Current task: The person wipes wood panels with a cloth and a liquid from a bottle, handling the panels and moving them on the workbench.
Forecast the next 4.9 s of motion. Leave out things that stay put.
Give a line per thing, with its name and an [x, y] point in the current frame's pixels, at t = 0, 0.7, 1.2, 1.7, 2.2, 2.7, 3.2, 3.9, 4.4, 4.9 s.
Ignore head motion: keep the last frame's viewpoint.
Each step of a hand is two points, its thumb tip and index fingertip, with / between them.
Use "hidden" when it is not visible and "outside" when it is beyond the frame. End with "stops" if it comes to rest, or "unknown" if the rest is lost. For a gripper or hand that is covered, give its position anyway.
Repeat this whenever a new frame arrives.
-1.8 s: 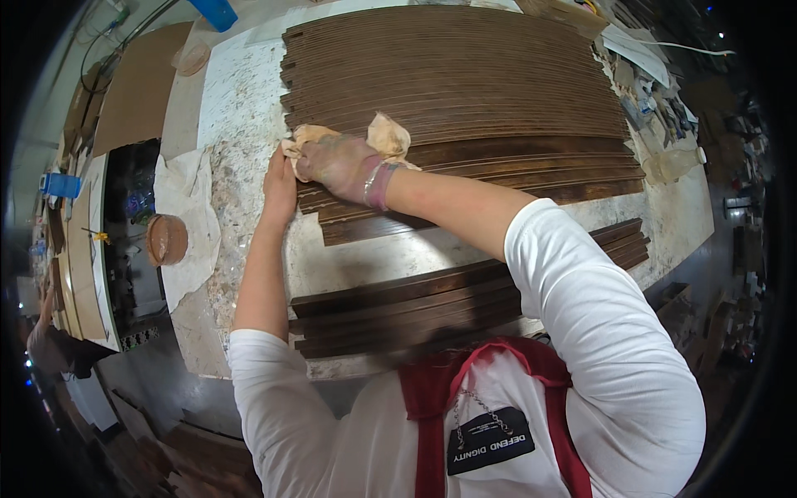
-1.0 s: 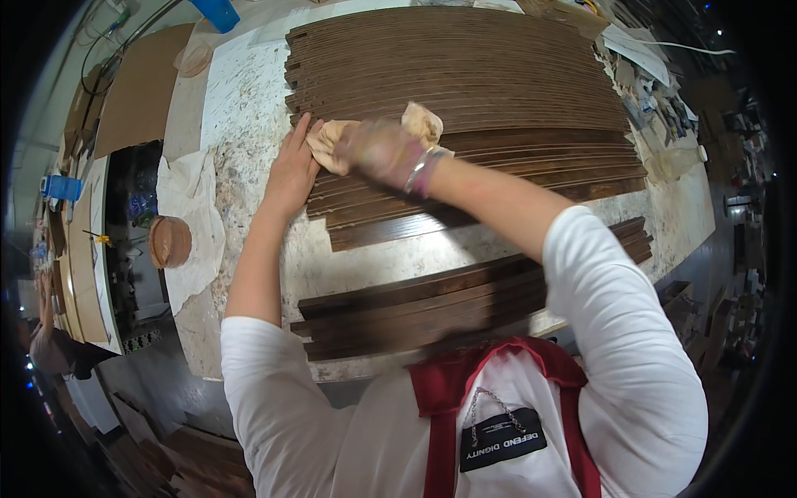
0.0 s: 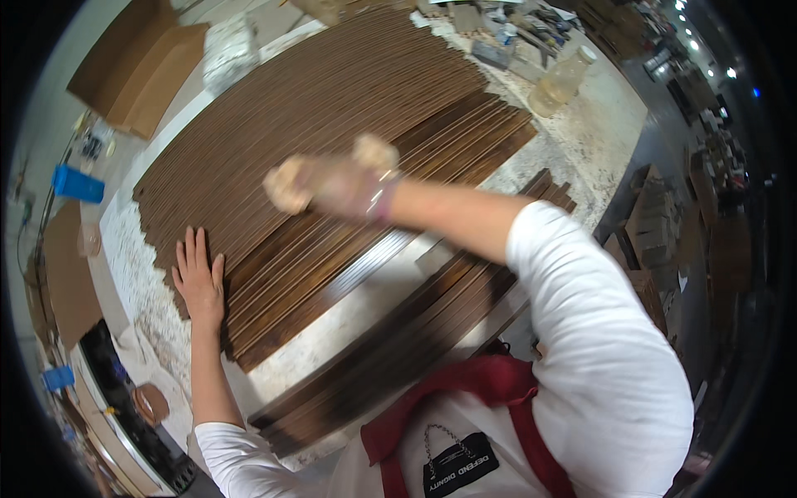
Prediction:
stained beige cloth: [321, 174] [323, 163] [278, 197] [278, 198] [291, 193] [299, 143] [285, 181] [339, 137] [280, 177] [294, 166]
left hand: [213, 261]/[197, 237] [216, 253]/[194, 230] [229, 242]/[203, 219] [230, 239]/[204, 216] [230, 241]/[204, 219] [210, 262]/[186, 240] [205, 259]/[189, 238] unknown
right hand: [324, 165]/[324, 173] [318, 173]/[305, 169] [268, 209]/[260, 210] [270, 212]/[268, 210] [294, 206]/[290, 209] [309, 150]/[303, 142] [277, 199]/[278, 200] [319, 165]/[329, 161] [278, 184]/[278, 187] [278, 177]/[279, 164]

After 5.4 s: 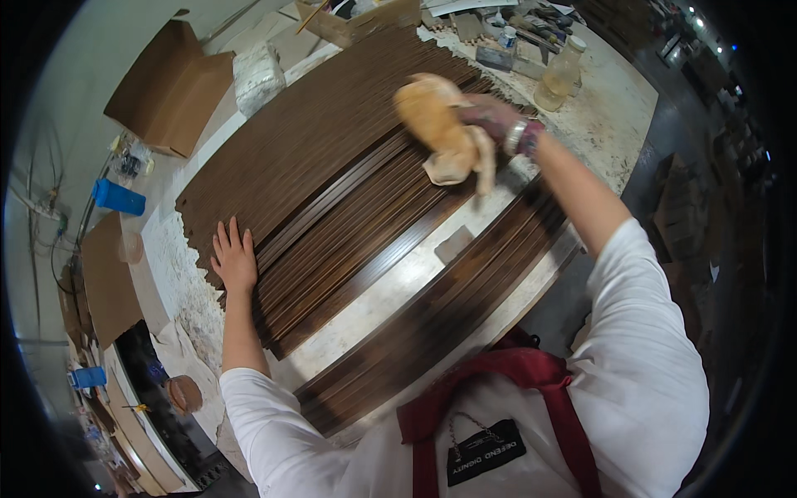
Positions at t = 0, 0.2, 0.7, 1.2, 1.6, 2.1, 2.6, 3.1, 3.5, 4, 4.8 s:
stained beige cloth: [441, 127] [546, 110] [588, 140] [597, 151] [580, 154] [583, 155] [599, 160] [405, 102] [339, 148] [304, 182] [365, 129]
clear bottle with white cap: [560, 75] [560, 75] [560, 75] [567, 98] [565, 77] [559, 86] [564, 75] [556, 76] stops
left hand: [247, 235]/[232, 220] [253, 223]/[240, 200] [558, 87]/[528, 48] [583, 106]/[595, 105] [566, 94]/[581, 96] [561, 98]/[581, 91] [566, 93]/[545, 58] [231, 247]/[210, 233] [245, 248]/[226, 234] [246, 245]/[227, 232] [256, 245]/[224, 232]
right hand: [449, 110]/[442, 114] [561, 90]/[547, 85] [616, 127]/[596, 119] [631, 146]/[611, 137] [611, 150]/[592, 144] [614, 153]/[599, 140] [628, 154]/[610, 145] [423, 95]/[405, 94] [335, 174]/[329, 180] [301, 205]/[299, 210] [367, 146]/[367, 147]

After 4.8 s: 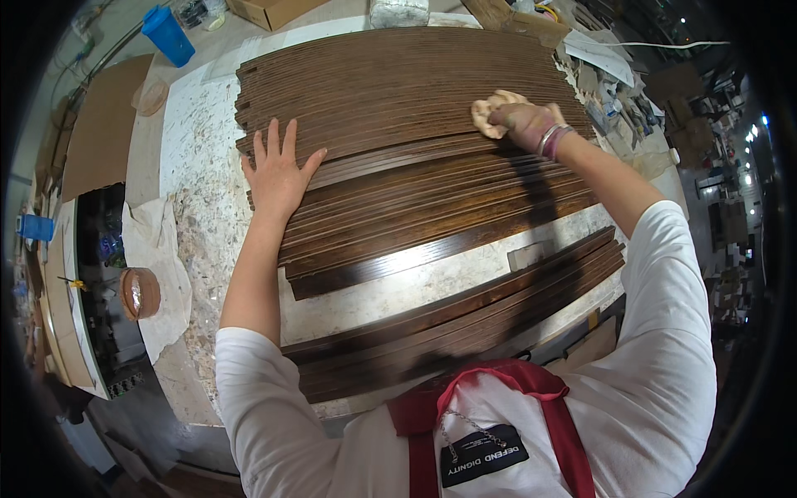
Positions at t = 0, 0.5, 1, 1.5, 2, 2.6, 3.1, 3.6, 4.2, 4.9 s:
stained beige cloth: [501, 112] [419, 117] [453, 110] [407, 117] [407, 117] [499, 109] [451, 105] [488, 107] [456, 108] [488, 102]
left hand: [323, 155]/[292, 122] [314, 136]/[293, 110] [310, 132]/[293, 109] [318, 145]/[294, 113] [317, 145]/[296, 114] [306, 136]/[287, 109] [313, 129]/[288, 101] [317, 132]/[288, 101] [320, 135]/[295, 107] [309, 136]/[281, 108]
right hand: [495, 128]/[491, 128] [398, 134]/[389, 136] [442, 127]/[434, 128] [382, 130]/[371, 129] [389, 127]/[376, 124] [476, 109]/[467, 106] [429, 115]/[412, 112] [470, 121]/[460, 109] [419, 115]/[408, 117] [470, 106]/[465, 92]

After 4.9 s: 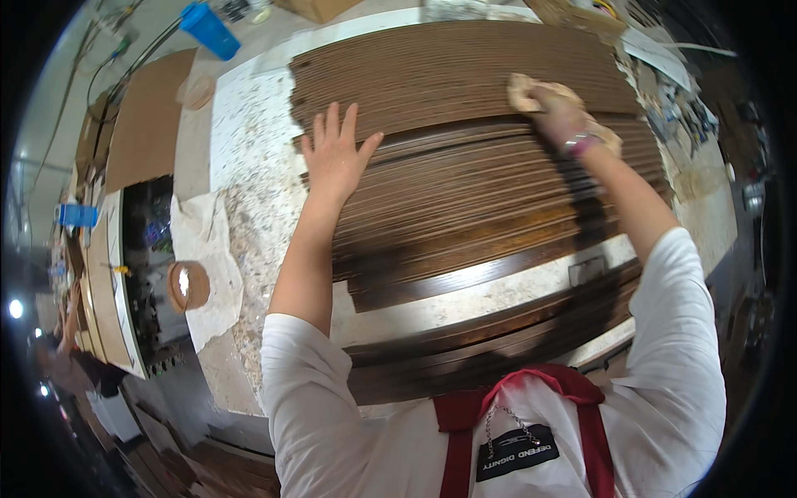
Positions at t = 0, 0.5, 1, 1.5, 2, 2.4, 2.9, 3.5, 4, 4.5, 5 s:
stained beige cloth: [554, 105] [386, 121] [488, 100] [477, 101] [435, 89] [412, 93] [469, 83] [554, 93] [606, 95] [578, 100] [645, 89]
left hand: [370, 135]/[339, 104] [330, 151]/[317, 129] [351, 135]/[322, 106] [350, 160]/[330, 133] [326, 126]/[316, 124] [327, 122]/[316, 124] [326, 124]/[313, 124] [324, 108]/[312, 85] [393, 107]/[368, 83] [451, 83]/[429, 52] [484, 89]/[466, 53]
right hand: [537, 108]/[530, 92] [334, 138]/[326, 138] [497, 86]/[499, 66] [476, 77]/[479, 62] [407, 99]/[395, 97] [381, 108]/[383, 114] [441, 84]/[454, 100] [527, 76]/[517, 73] [578, 83]/[569, 77] [553, 87]/[548, 79] [635, 101]/[634, 92]

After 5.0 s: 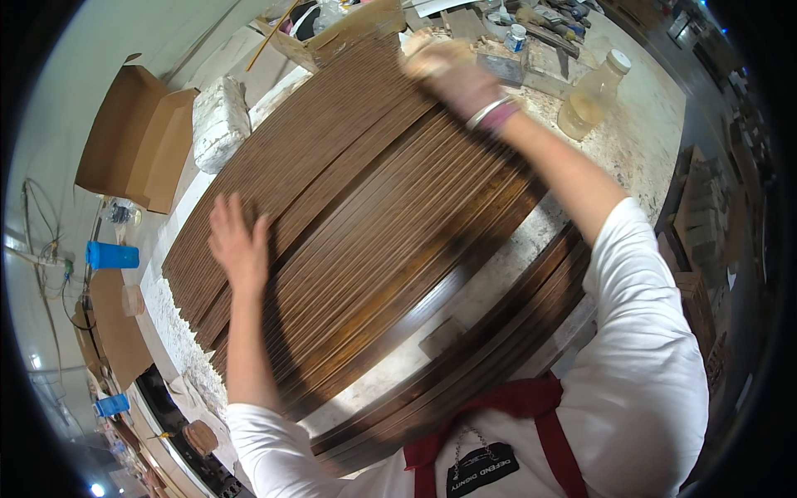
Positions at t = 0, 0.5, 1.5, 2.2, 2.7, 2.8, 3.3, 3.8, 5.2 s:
stained beige cloth: [433, 57] [418, 113] [398, 101] [352, 130] [351, 130] [343, 132] [286, 154] [304, 135] [572, 191]
large batch of brown wood strips: [349, 205] [349, 205] [349, 205] [349, 205] [315, 249] [300, 267] [300, 267] [300, 267] [339, 238]
right hand: [428, 83]/[425, 71] [399, 130]/[380, 130] [380, 109]/[366, 90] [324, 142]/[309, 128] [319, 143]/[311, 128] [311, 145]/[303, 131] [261, 168]/[268, 166] [277, 150]/[280, 146] [562, 184]/[559, 171]

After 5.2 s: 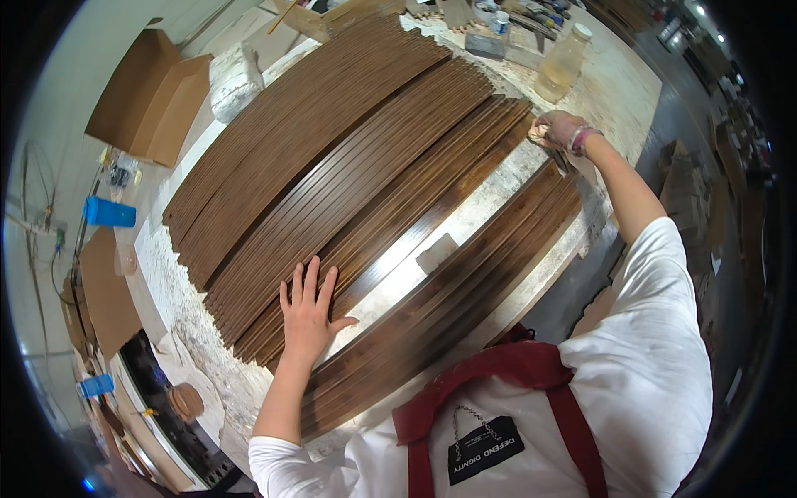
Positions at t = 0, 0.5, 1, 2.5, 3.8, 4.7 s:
stained beige cloth: [550, 139] [532, 125] [556, 111] [561, 118] [561, 118] [486, 288]
large batch of brown wood strips: [342, 181] [334, 166] [323, 168] [317, 170] stops
small bundle of brown wood strips: [455, 305] [455, 305] [455, 305] [426, 333] [461, 295] [439, 327]
small gray sanding block: [437, 254] [437, 254] [437, 254] [441, 238] [492, 169] [492, 169]
left hand: [356, 322]/[330, 269] [314, 282]/[283, 251] [312, 279]/[286, 248] [414, 367]/[385, 333] [427, 315]/[418, 296] [436, 308]/[420, 310]
right hand: [542, 136]/[539, 127] [522, 109]/[513, 96] [559, 104]/[559, 88] [464, 235]/[453, 214] [513, 148]/[504, 125] [495, 278]/[493, 272]

